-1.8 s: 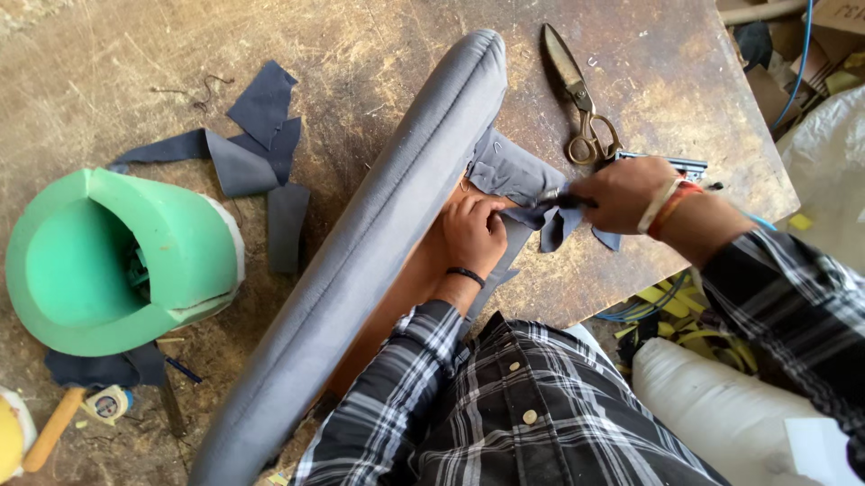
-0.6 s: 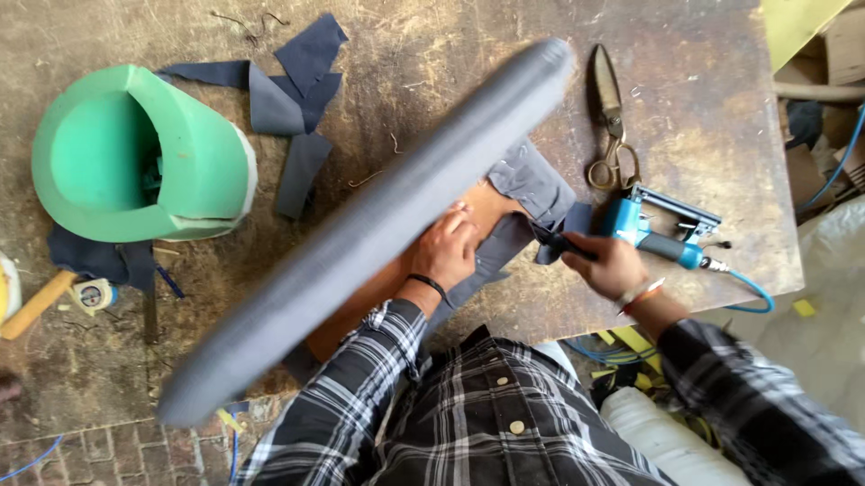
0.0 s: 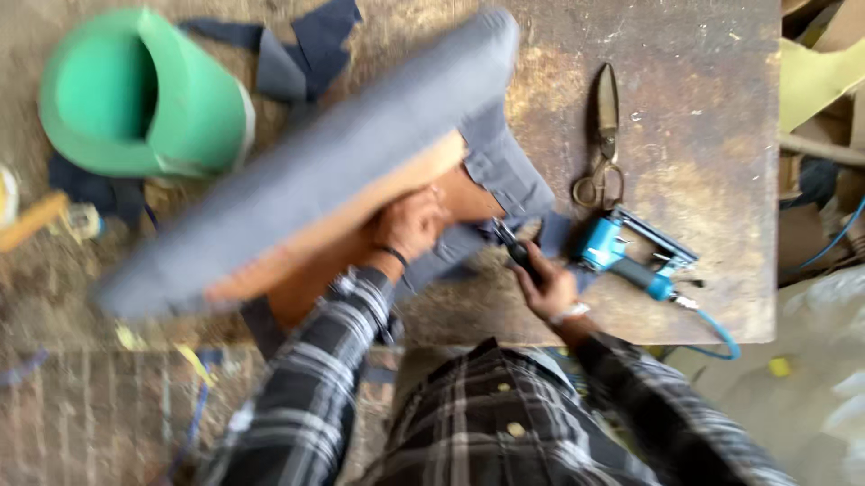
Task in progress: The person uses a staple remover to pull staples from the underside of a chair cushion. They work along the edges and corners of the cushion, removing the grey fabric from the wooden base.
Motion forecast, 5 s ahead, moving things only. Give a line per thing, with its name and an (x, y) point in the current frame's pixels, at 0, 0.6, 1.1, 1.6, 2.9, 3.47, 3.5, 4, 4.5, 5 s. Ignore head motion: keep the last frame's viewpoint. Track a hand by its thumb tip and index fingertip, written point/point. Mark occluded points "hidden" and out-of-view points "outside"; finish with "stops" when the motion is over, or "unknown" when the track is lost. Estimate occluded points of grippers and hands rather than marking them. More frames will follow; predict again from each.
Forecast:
grey upholstered chair cushion with wooden base: (345, 189) (347, 198) (350, 189) (337, 180) (353, 189) (339, 179) (339, 178) (353, 195) (359, 199) (338, 172)
black-handled staple remover pliers: (515, 250) (527, 211) (503, 203) (488, 243) (469, 235) (459, 234) (459, 233) (474, 237) (472, 237) (520, 210)
left hand: (433, 213)/(443, 213) (437, 229)/(449, 208) (428, 228)/(441, 207) (415, 217)/(434, 198) (380, 228)/(385, 209) (377, 218)/(383, 205) (377, 218)/(383, 205) (382, 225)/(388, 213) (390, 235)/(409, 210) (380, 225)/(403, 206)
right hand: (514, 266)/(526, 238) (545, 227)/(540, 208) (511, 208)/(498, 205) (495, 257)/(497, 232) (480, 243)/(477, 226) (472, 240)/(475, 226) (472, 241)/(476, 226) (484, 251)/(478, 232) (476, 249)/(477, 228) (505, 200)/(501, 198)

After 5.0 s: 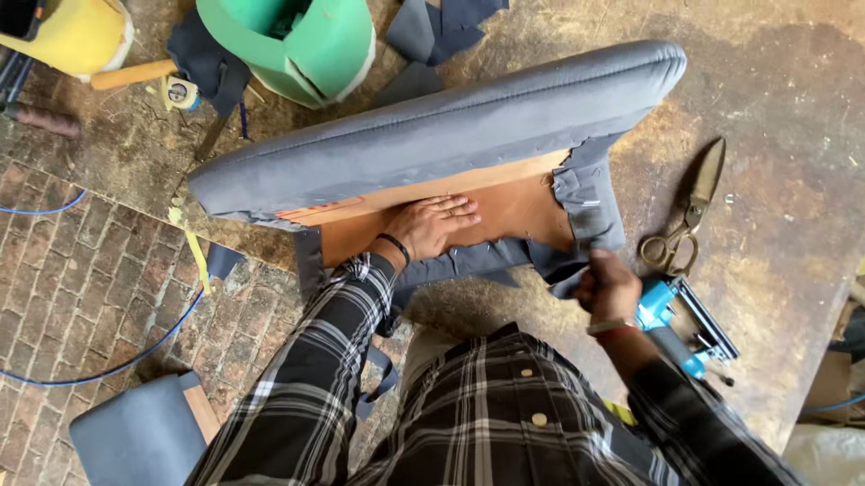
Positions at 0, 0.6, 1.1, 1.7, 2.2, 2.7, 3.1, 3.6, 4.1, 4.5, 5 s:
grey upholstered chair cushion with wooden base: (435, 159) (435, 161) (438, 161) (459, 172) (447, 169) (439, 170) (436, 164) (434, 165) (436, 165) (436, 169) (452, 176)
black-handled staple remover pliers: (595, 263) (535, 243) (531, 236) (535, 223) (529, 226) (531, 228) (546, 233) (544, 261) (519, 266) (516, 262) (521, 249)
right hand: (584, 248)/(578, 245) (549, 260)/(541, 236) (548, 246)/(537, 226) (561, 226)/(535, 220) (549, 222)/(542, 223) (540, 235)/(541, 229) (552, 235)/(535, 219) (558, 278)/(552, 242) (527, 282)/(526, 262) (524, 276)/(521, 263) (532, 256)/(528, 246)

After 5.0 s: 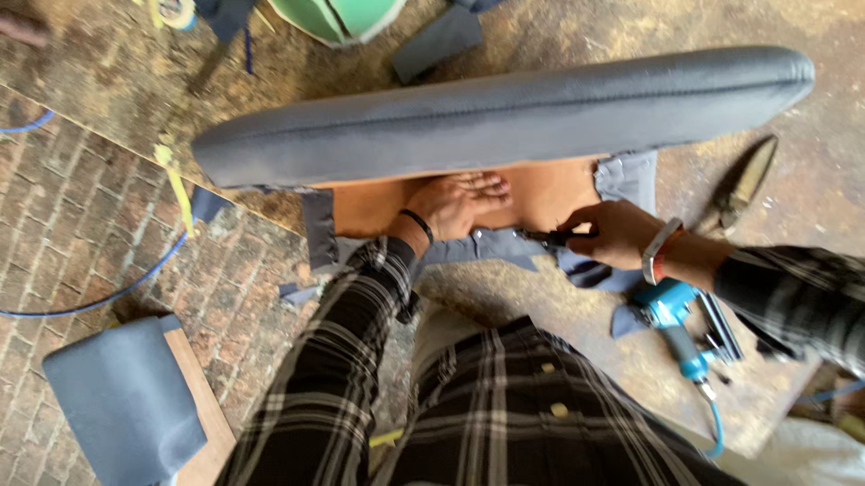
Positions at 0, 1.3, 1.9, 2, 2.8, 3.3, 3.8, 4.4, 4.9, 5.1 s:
grey upholstered chair cushion with wooden base: (487, 146) (480, 134) (478, 128) (476, 130) (469, 143) (464, 153) (462, 161) (466, 141) (463, 152) (464, 158)
black-handled staple remover pliers: (554, 238) (542, 238) (525, 247) (565, 258) (649, 274) (631, 269) (634, 267) (638, 254) stops
left hand: (478, 204)/(515, 198) (478, 205)/(517, 194) (480, 197)/(513, 194) (481, 200)/(511, 197) (498, 207)/(519, 198) (502, 212)/(534, 201) (494, 210)/(522, 205) (499, 203)/(529, 200) (505, 208)/(527, 205) (503, 210)/(527, 205)
right hand: (567, 247)/(561, 235) (557, 252)/(560, 242) (534, 262)/(535, 245) (574, 282)/(572, 261) (657, 291)/(656, 277) (633, 303)/(639, 282) (642, 294)/(640, 268) (660, 274)/(646, 251) (666, 278)/(658, 276) (659, 272)/(648, 260)

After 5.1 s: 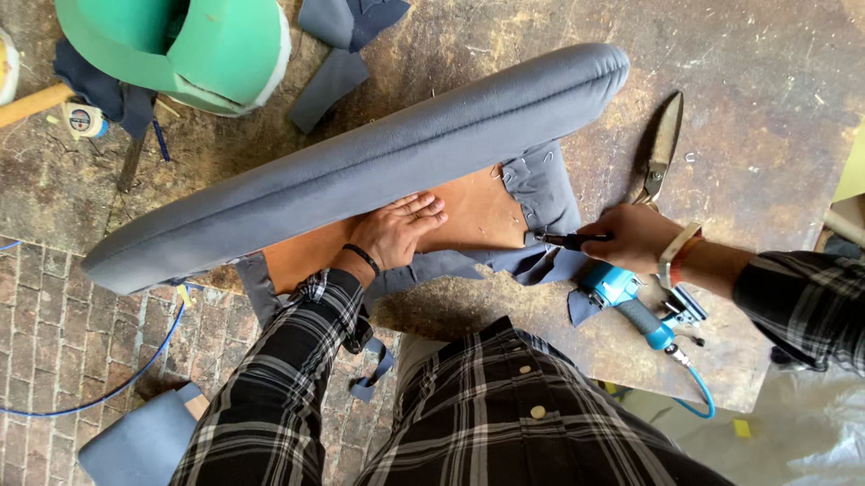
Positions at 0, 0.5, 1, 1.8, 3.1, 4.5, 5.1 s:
black-handled staple remover pliers: (568, 240) (575, 230) (569, 234) (566, 232) (577, 243) (588, 238) (579, 237)
left hand: (424, 226)/(448, 215) (422, 225)/(445, 214) (423, 223)/(446, 212) (425, 223)/(447, 213) (434, 227)/(465, 206) stops
right hand: (585, 249)/(576, 239) (590, 239)/(561, 222) (583, 241)/(571, 231) (580, 242)/(568, 228) (594, 260)/(590, 252) (605, 256)/(592, 231) (596, 251)/(586, 235)

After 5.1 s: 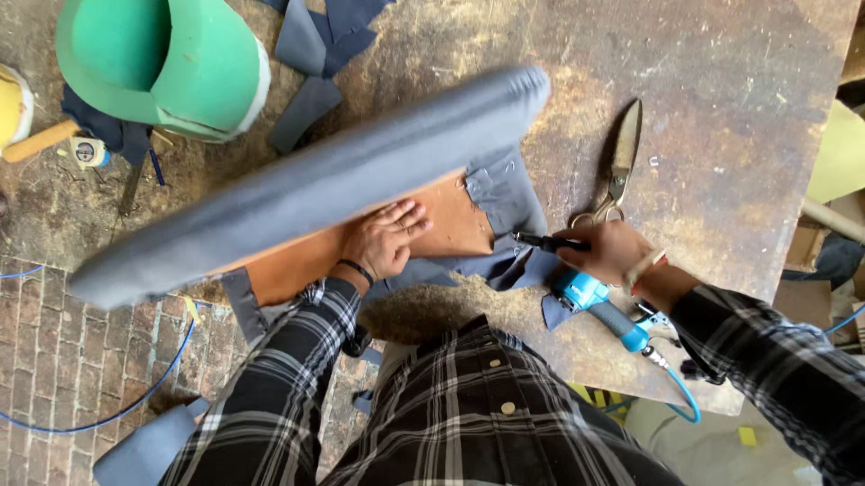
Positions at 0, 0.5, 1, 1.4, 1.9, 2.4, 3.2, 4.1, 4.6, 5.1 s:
grey upholstered chair cushion with wooden base: (335, 203) (331, 210) (338, 182) (336, 186) (333, 183) (335, 187) (351, 226) (377, 218) (368, 220) (364, 213)
black-handled staple remover pliers: (546, 243) (549, 242) (557, 237) (503, 231) (603, 186) (533, 270) (529, 286) (526, 286) (519, 280) (514, 279)
left hand: (408, 238)/(435, 219) (409, 234)/(434, 215) (402, 230)/(434, 210) (403, 234)/(433, 216) (403, 236)/(433, 220) (406, 240)/(432, 223) (464, 296)/(487, 254) stops
right hand: (561, 255)/(553, 240) (565, 254)/(557, 234) (544, 268)/(561, 249) (499, 243)/(514, 222) (558, 216)/(582, 203) (530, 289)/(541, 268) (522, 304)/(536, 289) (529, 303)/(536, 285) (513, 304)/(529, 288) (504, 298)/(527, 279)

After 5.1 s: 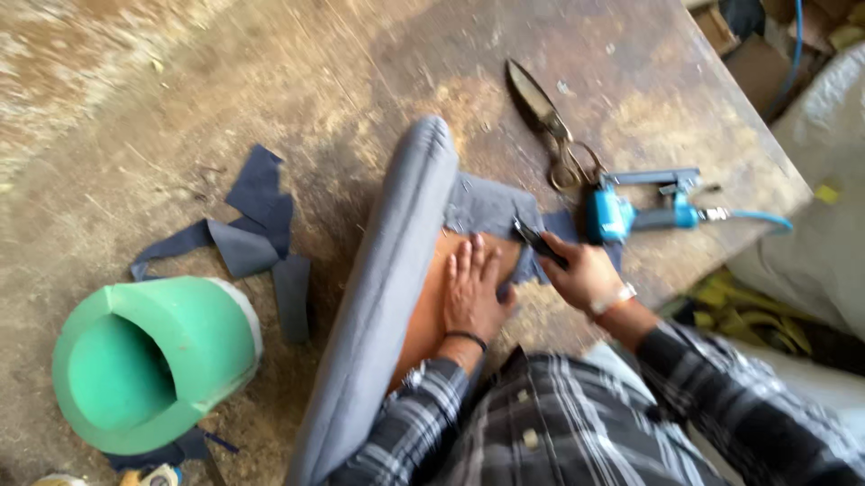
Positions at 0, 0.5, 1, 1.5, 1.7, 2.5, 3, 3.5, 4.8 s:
grey upholstered chair cushion with wooden base: (385, 304) (383, 298) (387, 297) (393, 299) (394, 299) (392, 309) (386, 298) (378, 296) (364, 310)
black-handled staple remover pliers: (538, 243) (569, 249) (545, 259) (546, 255) (546, 253) (536, 257) (532, 256) (529, 257) (549, 221)
left hand: (512, 291)/(495, 247) (513, 290)/(498, 248) (514, 289)/(499, 247) (513, 287)/(500, 245) (513, 289)/(500, 247) (511, 293)/(491, 252) (508, 292)/(489, 252) (506, 289)/(490, 251) (495, 338)/(490, 285)
right hand: (545, 262)/(547, 233) (587, 264)/(585, 238) (553, 273)/(551, 249) (555, 268)/(551, 246) (553, 269)/(549, 250) (548, 279)/(545, 253) (536, 271)/(538, 242) (532, 280)/(537, 245) (567, 251)/(560, 236)

